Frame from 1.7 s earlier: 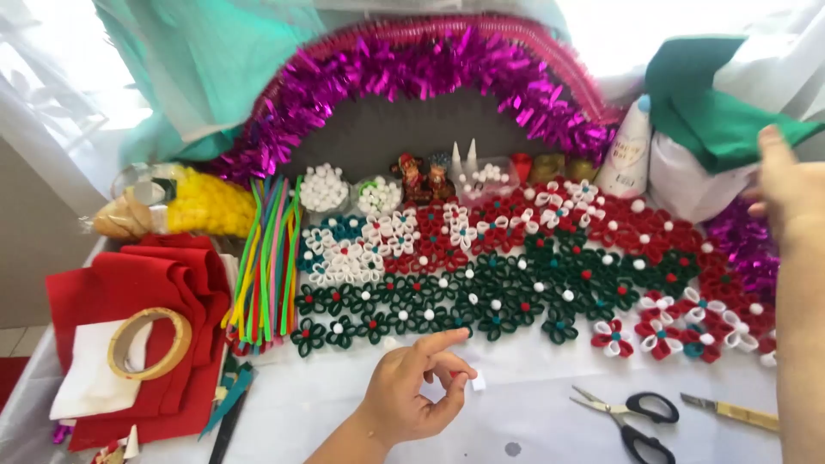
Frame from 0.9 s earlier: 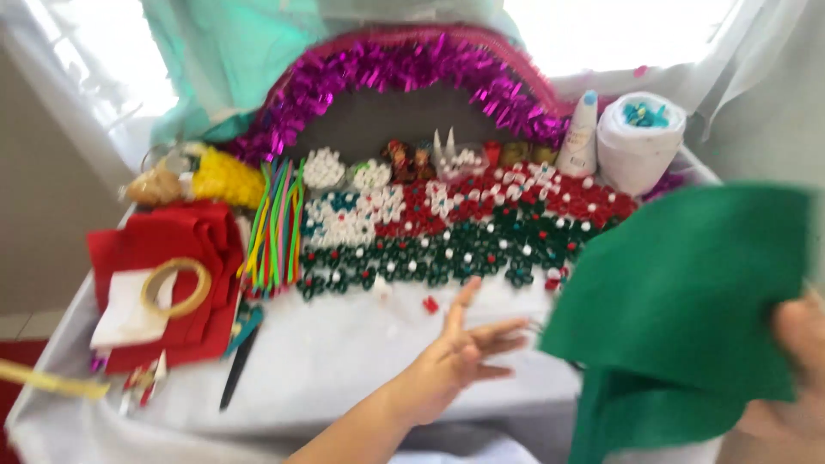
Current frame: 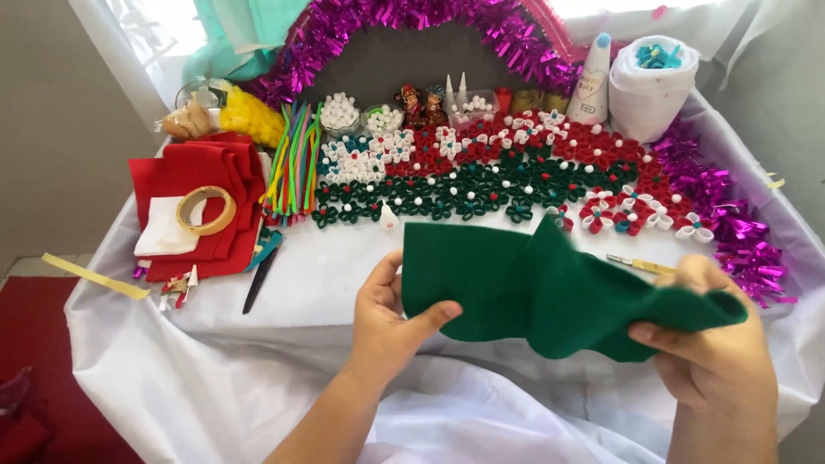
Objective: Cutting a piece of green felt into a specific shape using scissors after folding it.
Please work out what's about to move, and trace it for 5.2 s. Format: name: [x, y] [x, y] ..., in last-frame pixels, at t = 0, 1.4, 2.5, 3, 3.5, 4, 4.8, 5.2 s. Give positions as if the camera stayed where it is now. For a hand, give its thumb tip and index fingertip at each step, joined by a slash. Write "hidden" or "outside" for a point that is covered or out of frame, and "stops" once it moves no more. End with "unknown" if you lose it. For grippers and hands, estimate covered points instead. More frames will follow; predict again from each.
green felt sheet: [557, 294] [551, 325] [526, 328] [539, 329] [530, 331] [524, 314] [526, 325] [519, 330]
left hand: [453, 303]/[423, 247] [481, 352]/[461, 264] [474, 317]/[474, 293] [464, 321]/[447, 267] [459, 320]/[439, 267] [454, 313]/[458, 300] [443, 320]/[368, 242] [435, 319]/[366, 243]
right hand: [643, 336]/[680, 298] [628, 312]/[648, 266] [603, 330]/[635, 292] [591, 342]/[628, 280] [582, 339]/[614, 276] [590, 324]/[616, 274] [596, 327]/[624, 278] [593, 331]/[622, 282]

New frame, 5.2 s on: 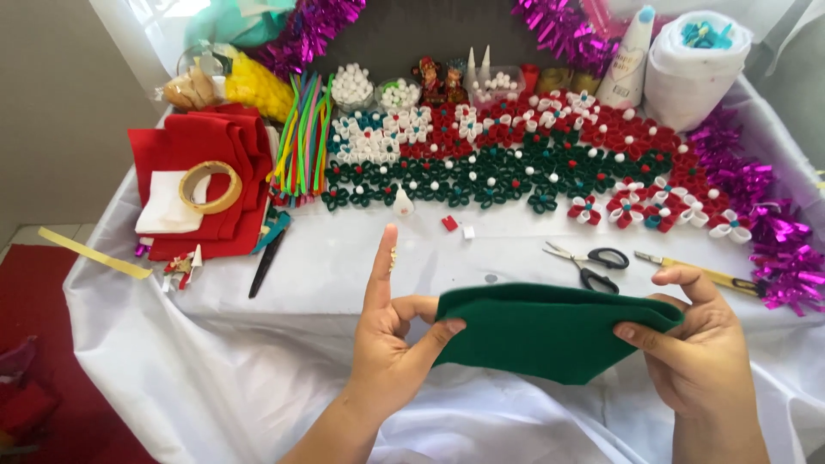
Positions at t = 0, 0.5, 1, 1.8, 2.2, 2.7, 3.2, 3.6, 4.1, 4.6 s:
green felt sheet: [548, 333] [551, 337] [499, 303] [460, 286] [458, 277] [464, 277] [463, 279] [465, 286] [468, 293] [479, 289]
left hand: [460, 320]/[386, 234] [452, 310]/[388, 235] [418, 277]/[354, 228] [398, 270]/[348, 228] [396, 271]/[340, 220] [413, 320]/[381, 245] [400, 326]/[393, 261] [405, 334]/[383, 251] [406, 290]/[334, 240] [413, 281]/[358, 234]
right hand: [623, 334]/[659, 284] [627, 332]/[668, 282] [575, 285]/[612, 262] [517, 287]/[517, 276] [508, 306]/[520, 274] [537, 305]/[532, 292] [541, 306]/[533, 288] [539, 304]/[527, 291] [526, 292]/[539, 251] [549, 287]/[564, 256]

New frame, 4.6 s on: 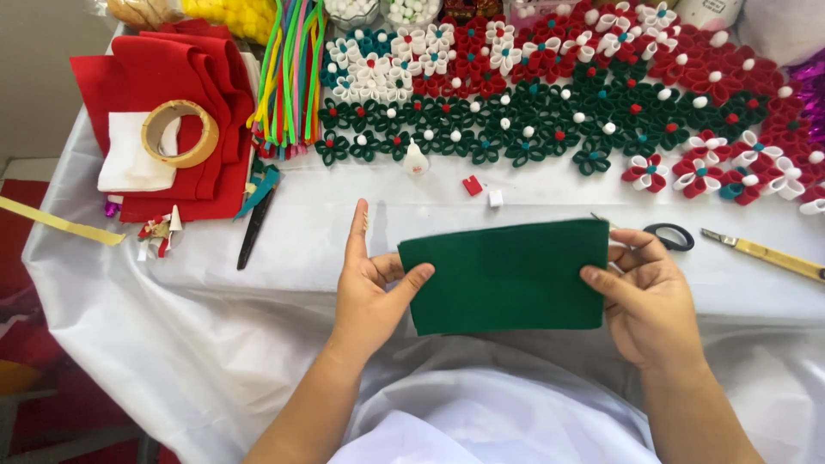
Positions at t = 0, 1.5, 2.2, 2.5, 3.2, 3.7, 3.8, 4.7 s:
green felt sheet: [505, 277] [546, 333] [540, 332] [512, 282] [513, 264] [544, 290] [546, 291] [488, 263]
left hand: [426, 267]/[359, 204] [403, 317]/[353, 239] [401, 295]/[317, 206] [409, 246]/[336, 179] [413, 255]/[347, 180] [406, 284]/[373, 226] [405, 285]/[336, 198] [408, 257]/[360, 205]
right hand: [591, 275]/[614, 237] [691, 320]/[756, 279] [691, 284]/[749, 258] [616, 245]/[655, 231] [615, 261]/[655, 230] [679, 274]/[738, 234] [685, 275]/[744, 232] [555, 268]/[557, 246]

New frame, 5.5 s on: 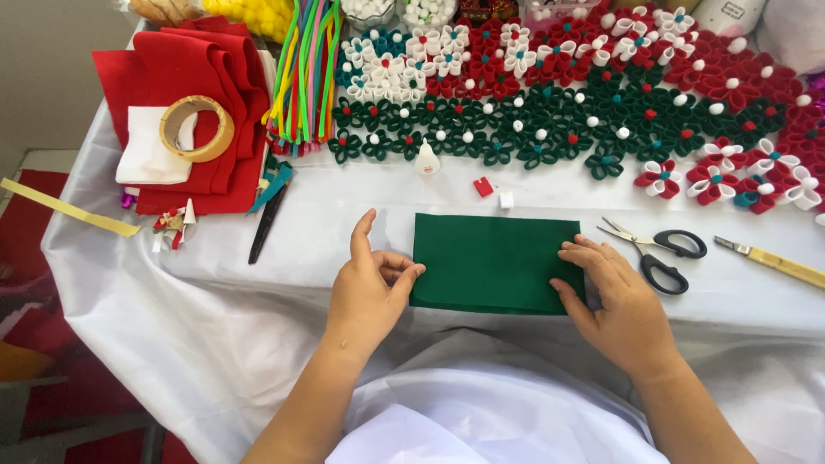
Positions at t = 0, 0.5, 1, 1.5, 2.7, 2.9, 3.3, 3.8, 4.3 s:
green felt sheet: [498, 264] [491, 263] [502, 275] [538, 364] [556, 391] [550, 379] [555, 405] [498, 327] [512, 308]
left hand: [417, 271]/[371, 214] [436, 266]/[383, 200] [454, 296]/[361, 192] [467, 345]/[392, 233] [473, 375]/[300, 221] [543, 444]/[335, 210] [535, 392]/[414, 201] [409, 303]/[247, 193] [387, 265]/[287, 197]
right hand: [554, 282]/[563, 257] [500, 273]/[507, 224] [540, 256]/[545, 242] [615, 299]/[615, 278] [618, 324]/[603, 309] [600, 335]/[593, 321] [573, 325]/[571, 321] [580, 339]/[588, 242] [612, 329]/[624, 252]

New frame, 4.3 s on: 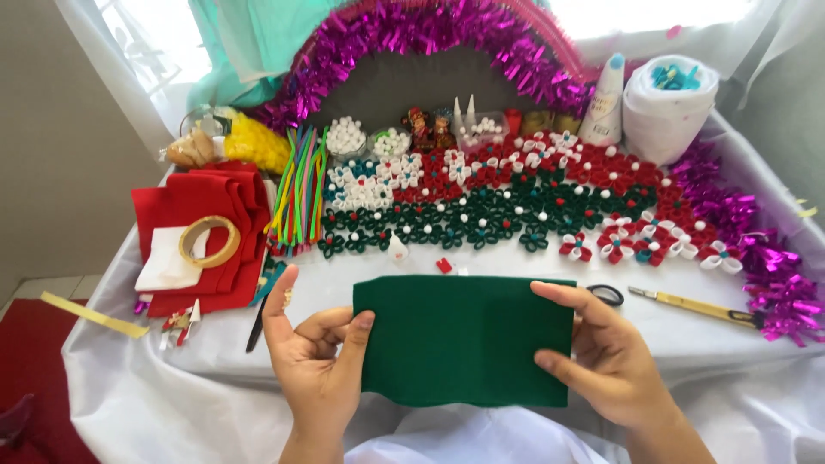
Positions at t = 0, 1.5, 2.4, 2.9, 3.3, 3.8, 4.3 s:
black-handled scissors: [593, 295] [593, 295] [603, 315] [563, 392] [568, 385] [568, 359] [563, 357]
left hand: [366, 316]/[293, 273] [408, 315]/[373, 281] [402, 321]/[366, 286] [400, 325]/[365, 301] [403, 328]/[368, 304] [404, 332]/[372, 306] [407, 335]/[376, 306]
right hand: [541, 351]/[537, 292] [531, 351]/[519, 301] [608, 341]/[623, 320] [556, 422]/[587, 411] [560, 406]/[593, 404] [560, 379]/[592, 382] [555, 377]/[588, 380]

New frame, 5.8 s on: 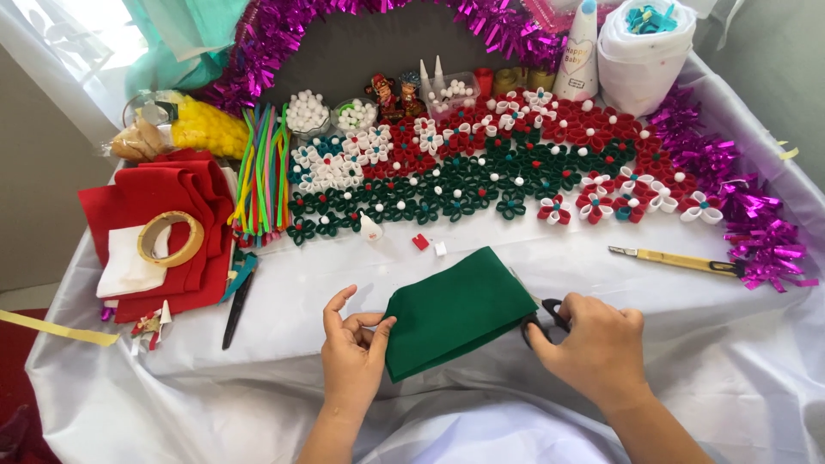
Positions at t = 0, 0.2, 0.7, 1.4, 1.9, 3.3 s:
green felt sheet: [458, 312] [458, 312] [456, 311] [457, 311] [457, 314] [426, 311]
black-handled scissors: [540, 313] [536, 307] [533, 304] [534, 298] [534, 295] [566, 264]
left hand: [387, 322]/[356, 291] [387, 322]/[357, 293] [386, 320]/[354, 293] [385, 321]/[355, 293] [383, 321]/[352, 296] [354, 306]/[320, 284]
right hand: [532, 327]/[563, 329] [526, 324]/[558, 321] [524, 322]/[552, 318] [531, 321]/[551, 313] [528, 320]/[548, 311] [570, 280]/[584, 264]

